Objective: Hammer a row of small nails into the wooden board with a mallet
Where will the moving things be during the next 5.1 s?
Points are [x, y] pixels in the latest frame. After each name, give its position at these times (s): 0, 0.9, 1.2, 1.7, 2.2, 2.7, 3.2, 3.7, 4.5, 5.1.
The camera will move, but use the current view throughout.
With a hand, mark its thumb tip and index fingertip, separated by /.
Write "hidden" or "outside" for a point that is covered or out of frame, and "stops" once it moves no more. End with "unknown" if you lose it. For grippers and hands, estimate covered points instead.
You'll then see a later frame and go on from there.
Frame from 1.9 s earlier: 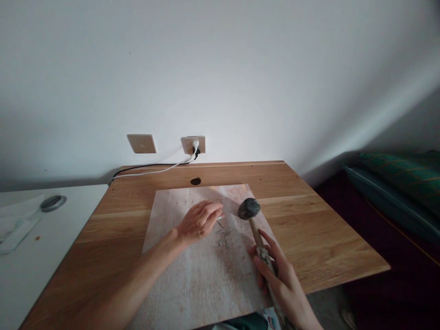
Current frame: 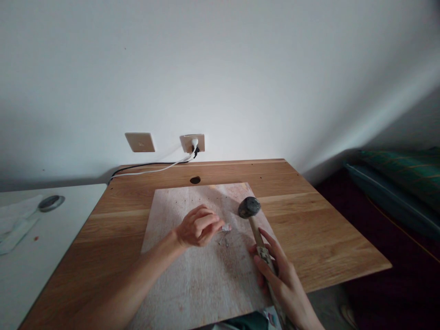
black-headed mallet with wooden handle: [259, 242] [260, 243] [260, 243] [259, 244] [259, 242] [259, 242] [263, 239] [265, 232] [268, 228] [267, 228]
small metal nail: [225, 227] [225, 228] [225, 228] [222, 219] [218, 219] [223, 215] [234, 193] [236, 194] [231, 194] [236, 194]
left hand: [224, 223]/[222, 224] [226, 227]/[223, 221] [227, 226]/[223, 222] [221, 214]/[222, 215] [216, 218]/[219, 220] [218, 213]/[223, 218] [228, 193]/[236, 195] [230, 197]/[240, 194] [227, 193]/[230, 195] [230, 193]/[240, 194]
right hand: [257, 253]/[259, 231] [258, 252]/[260, 231] [257, 253]/[260, 230] [257, 253]/[260, 231] [257, 252]/[259, 230] [257, 253]/[258, 230] [262, 249]/[260, 230] [268, 243]/[266, 231] [267, 237]/[264, 227] [267, 237]/[264, 227]

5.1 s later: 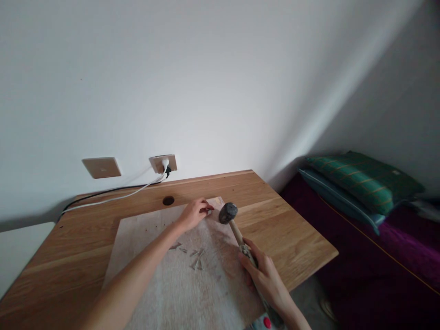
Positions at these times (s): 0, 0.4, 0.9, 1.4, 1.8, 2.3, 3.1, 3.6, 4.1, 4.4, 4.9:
black-headed mallet with wooden handle: [241, 242] [241, 242] [241, 243] [242, 242] [241, 242] [242, 241] [232, 230] [230, 230] stops
left hand: [205, 211]/[214, 210] [205, 213]/[214, 211] [206, 211]/[212, 210] [205, 212]/[211, 215] [206, 212]/[212, 216] [206, 214]/[213, 208] [206, 214]/[214, 205] stops
right hand: [240, 252]/[239, 241] [241, 251]/[239, 242] [240, 252]/[238, 242] [241, 252]/[239, 241] [240, 251]/[240, 240] [240, 248]/[238, 237] [231, 237]/[231, 226] [229, 238]/[229, 226] stops

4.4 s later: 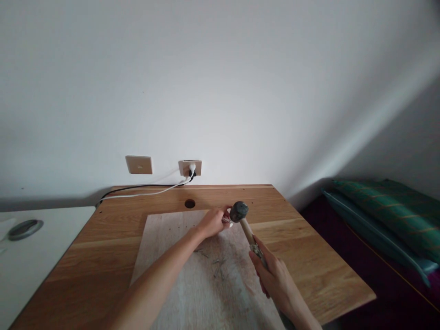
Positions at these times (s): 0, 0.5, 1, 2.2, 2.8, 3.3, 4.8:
black-headed mallet with wooden handle: [252, 242] [251, 244] [249, 244] [248, 243] [262, 263] [259, 265] [260, 247]
small metal nail: hidden hidden hidden hidden hidden [206, 250] [220, 219]
left hand: [226, 224]/[234, 211] [224, 223]/[234, 212] [224, 223]/[234, 213] [224, 223]/[233, 213] [223, 226]/[233, 211] [196, 258]/[206, 256] [216, 222]/[223, 217]
right hand: [252, 250]/[250, 238] [251, 252]/[249, 241] [251, 252]/[249, 240] [250, 253]/[247, 240] [263, 276]/[261, 262] [263, 279]/[255, 261] [260, 258]/[259, 243]

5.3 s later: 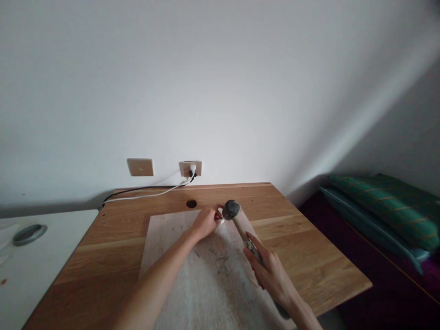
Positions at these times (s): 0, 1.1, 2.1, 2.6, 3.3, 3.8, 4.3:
black-headed mallet with wooden handle: [246, 240] [246, 241] [260, 260] [260, 260] [249, 247] [237, 241] hidden
left hand: [218, 220]/[226, 212] [217, 220]/[226, 210] [214, 247]/[220, 253] [210, 220]/[215, 219] [210, 222]/[216, 216] [208, 222]/[216, 208] [207, 224]/[215, 210]
right hand: [246, 246]/[244, 235] [246, 247]/[243, 236] [262, 271]/[256, 256] [263, 271]/[257, 256] [250, 257]/[247, 243] [237, 248]/[234, 236] unknown

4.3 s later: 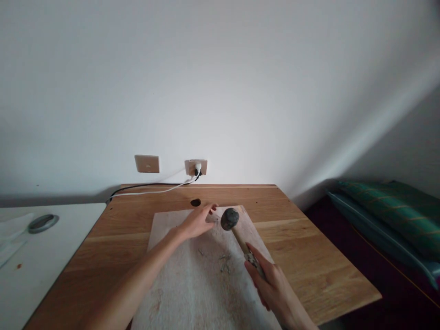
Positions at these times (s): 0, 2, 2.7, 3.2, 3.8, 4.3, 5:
black-headed mallet with wooden handle: hidden [238, 243] [229, 241] [228, 240] [236, 245] [255, 258] [256, 259]
left hand: [211, 223]/[219, 209] [205, 222]/[212, 220] [203, 223]/[213, 211] [203, 222]/[212, 212] [204, 223]/[212, 211] [224, 265]/[227, 260] [197, 219]/[200, 219]

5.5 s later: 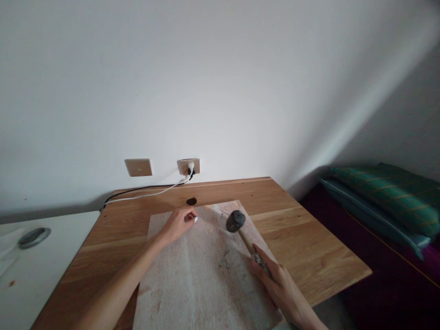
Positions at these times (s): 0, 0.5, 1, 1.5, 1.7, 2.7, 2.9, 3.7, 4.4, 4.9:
black-headed mallet with wooden handle: [252, 251] [234, 242] [218, 234] [218, 236] [218, 238] [219, 238] [218, 239] [250, 251] stops
small metal nail: hidden hidden hidden hidden hidden hidden hidden [223, 250] [208, 228] [188, 220]
left hand: [193, 220]/[196, 220] [193, 221]/[197, 219] [193, 223]/[199, 214] [191, 223]/[200, 212] [191, 223]/[199, 213] [190, 222]/[199, 213] [190, 223]/[200, 212] [219, 248]/[221, 250] [204, 229]/[211, 231] [187, 221]/[191, 221]

